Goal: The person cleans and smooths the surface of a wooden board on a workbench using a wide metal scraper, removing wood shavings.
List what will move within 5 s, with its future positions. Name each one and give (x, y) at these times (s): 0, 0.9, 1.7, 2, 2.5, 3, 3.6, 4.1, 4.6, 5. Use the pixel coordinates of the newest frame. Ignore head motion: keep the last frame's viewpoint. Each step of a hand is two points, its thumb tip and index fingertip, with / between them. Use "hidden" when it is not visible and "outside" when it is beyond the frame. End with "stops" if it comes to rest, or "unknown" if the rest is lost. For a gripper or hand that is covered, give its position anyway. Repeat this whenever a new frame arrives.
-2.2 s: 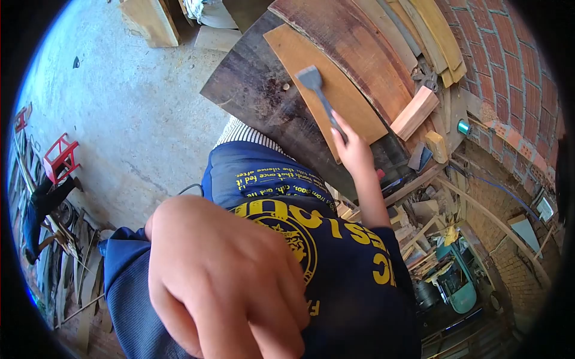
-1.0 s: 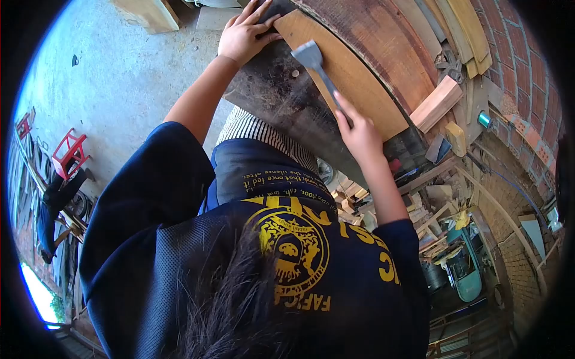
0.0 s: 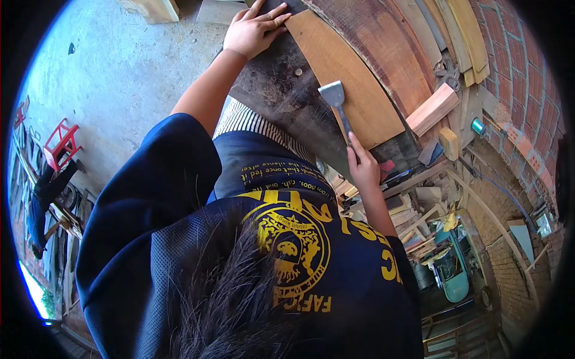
wide metal scraper: (341, 110) (329, 103) (326, 101) (336, 116) (342, 125) (329, 104) (327, 87) (335, 88) (338, 104) (335, 98)
right hand: (348, 149)/(350, 134) (335, 141)/(340, 126) (337, 136)/(341, 121) (345, 153)/(350, 138) (348, 157)/(355, 142) (340, 142)/(346, 126) (339, 128)/(345, 112) (344, 132)/(351, 114) (348, 142)/(353, 125) (344, 139)/(351, 121)

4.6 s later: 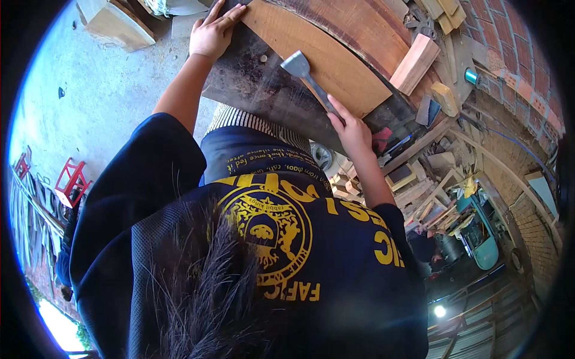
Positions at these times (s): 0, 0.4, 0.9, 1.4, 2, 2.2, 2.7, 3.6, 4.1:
wide metal scraper: (309, 79) (306, 75) (297, 62) (292, 53) (300, 63) (293, 56) (301, 66) (291, 61) (278, 44)
right hand: (330, 115)/(331, 97) (324, 113)/(327, 93) (314, 102)/(318, 83) (313, 94)/(317, 74) (317, 100)/(321, 79) (311, 94)/(315, 75) (317, 103)/(321, 84) (306, 97)/(309, 79) (294, 82)/(300, 65)

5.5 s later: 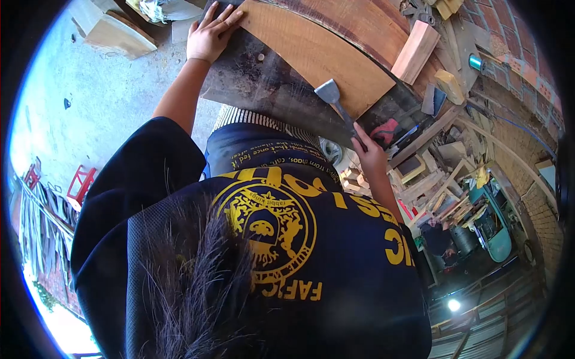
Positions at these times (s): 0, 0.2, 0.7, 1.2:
wide metal scraper: (339, 107) (339, 106) (322, 94) (309, 86)
right hand: (351, 139)/(356, 122) (353, 139)/(357, 123) (340, 128)/(342, 112) (326, 119)/(328, 103)

